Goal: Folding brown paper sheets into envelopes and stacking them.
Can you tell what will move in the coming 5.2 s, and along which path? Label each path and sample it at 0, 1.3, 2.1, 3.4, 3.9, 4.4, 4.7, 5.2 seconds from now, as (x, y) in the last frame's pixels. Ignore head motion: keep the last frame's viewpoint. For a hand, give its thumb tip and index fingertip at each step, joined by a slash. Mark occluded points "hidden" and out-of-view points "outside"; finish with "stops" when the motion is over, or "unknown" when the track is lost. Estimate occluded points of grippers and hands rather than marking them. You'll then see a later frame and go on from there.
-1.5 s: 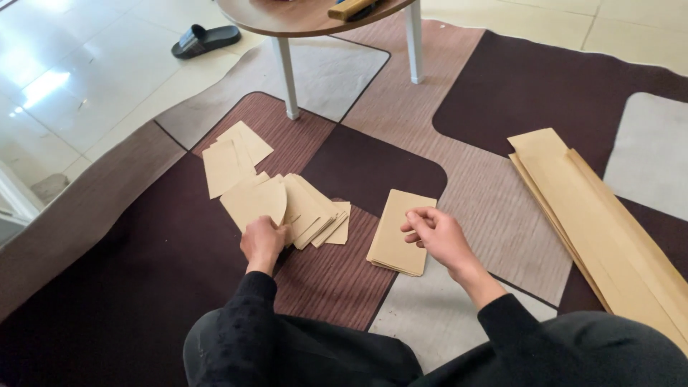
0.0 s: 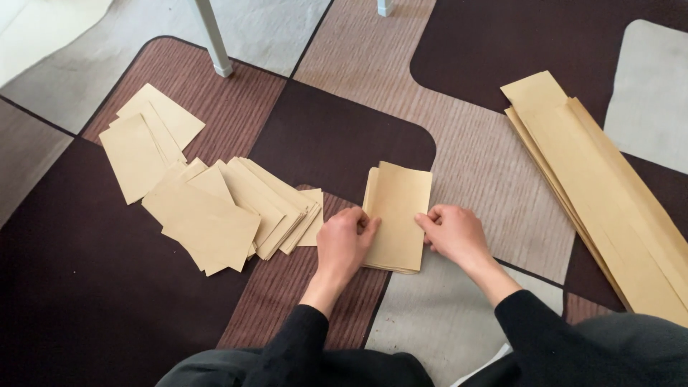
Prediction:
brown paper sheet: (398, 217) (381, 220) (381, 220) hidden hidden hidden hidden hidden
brown paper sheet: (213, 229) (211, 221) (279, 230) (387, 260) (352, 229) stops
brown paper sheet: hidden hidden (222, 218) (222, 218) (222, 218) (222, 218) (222, 218) (241, 189)
left hand: (377, 224)/(365, 230) (280, 228)/(245, 207) (306, 219)/(305, 215) (360, 234)/(348, 240) unknown
right hand: (420, 221)/(425, 233) (398, 218)/(401, 224) (390, 218)/(386, 222) (403, 231)/(414, 248) (390, 169)/(382, 172) (356, 135)/(331, 121) (364, 195)/(348, 195) (410, 179)/(395, 187)

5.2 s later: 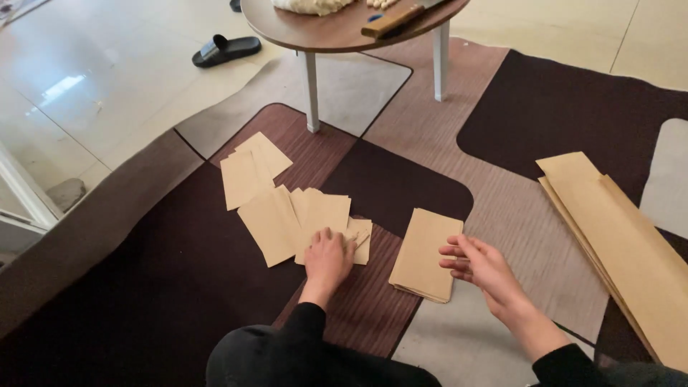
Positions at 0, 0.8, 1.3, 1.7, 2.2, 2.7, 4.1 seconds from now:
brown paper sheet: (324, 224) (313, 214) (442, 254) (447, 254) (443, 256) (440, 260) hidden
brown paper sheet: hidden (329, 237) (329, 237) (329, 237) (329, 237) (326, 237) (447, 258)
left hand: (350, 247)/(336, 237) (299, 224)/(300, 226) (423, 255)/(416, 254) (426, 262)/(418, 265) (423, 263)/(410, 267) (355, 239)/(335, 225) (428, 258)/(417, 263)
right hand: (463, 238)/(449, 244) (464, 247)/(456, 250) (462, 268)/(462, 275) (467, 271)/(469, 282) (466, 272)/(472, 288) (459, 260)/(463, 273) (470, 265)/(472, 275)

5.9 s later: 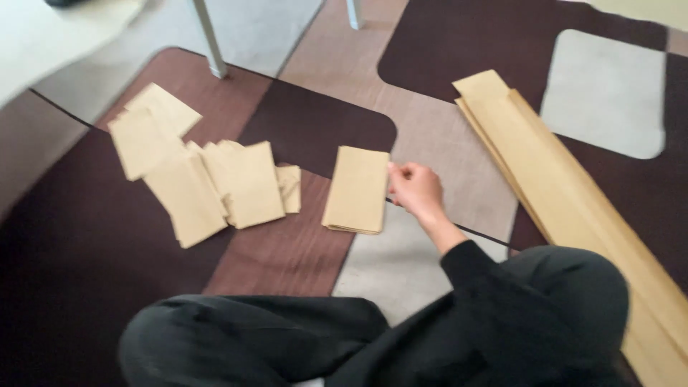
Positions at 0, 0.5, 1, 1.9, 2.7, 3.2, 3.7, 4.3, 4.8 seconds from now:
brown paper sheet: (254, 185) (254, 185) (254, 185) (259, 183) (286, 141) (356, 173) (357, 176) (345, 175) (345, 175)
right hand: (392, 170)/(393, 183) (390, 170)/(391, 185) (382, 180)/(387, 188) (412, 125)/(401, 135) (377, 153)/(374, 159) (377, 181)/(382, 190) (379, 186)/(387, 198) (380, 179)/(391, 197) (364, 181)/(372, 189)

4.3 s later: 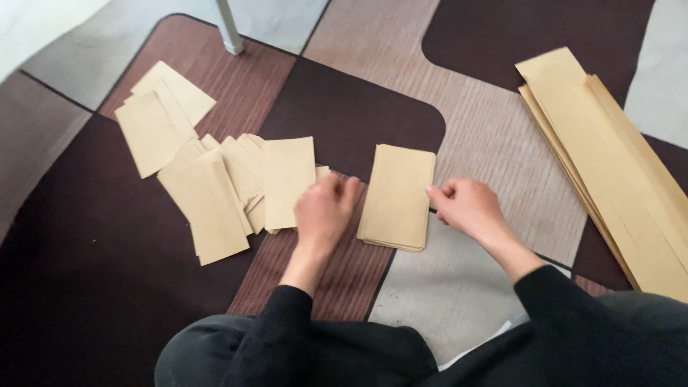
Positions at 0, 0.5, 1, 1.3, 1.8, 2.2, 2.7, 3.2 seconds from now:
brown paper sheet: (288, 181) (285, 178) (252, 145) (385, 178) (401, 193) stops
left hand: (357, 186)/(339, 196) (294, 187)/(251, 175) (254, 165)/(252, 176) (368, 183)/(360, 197) (382, 203)/(374, 207) (385, 208)/(369, 215) (385, 202)/(365, 208) (380, 197)/(367, 174)
right hand: (430, 194)/(442, 215) (417, 206)/(423, 211) (415, 194)/(416, 197) (412, 188)/(412, 191) (423, 204)/(427, 212) (426, 211)/(433, 224) (428, 205)/(439, 220) (432, 196)/(433, 200)

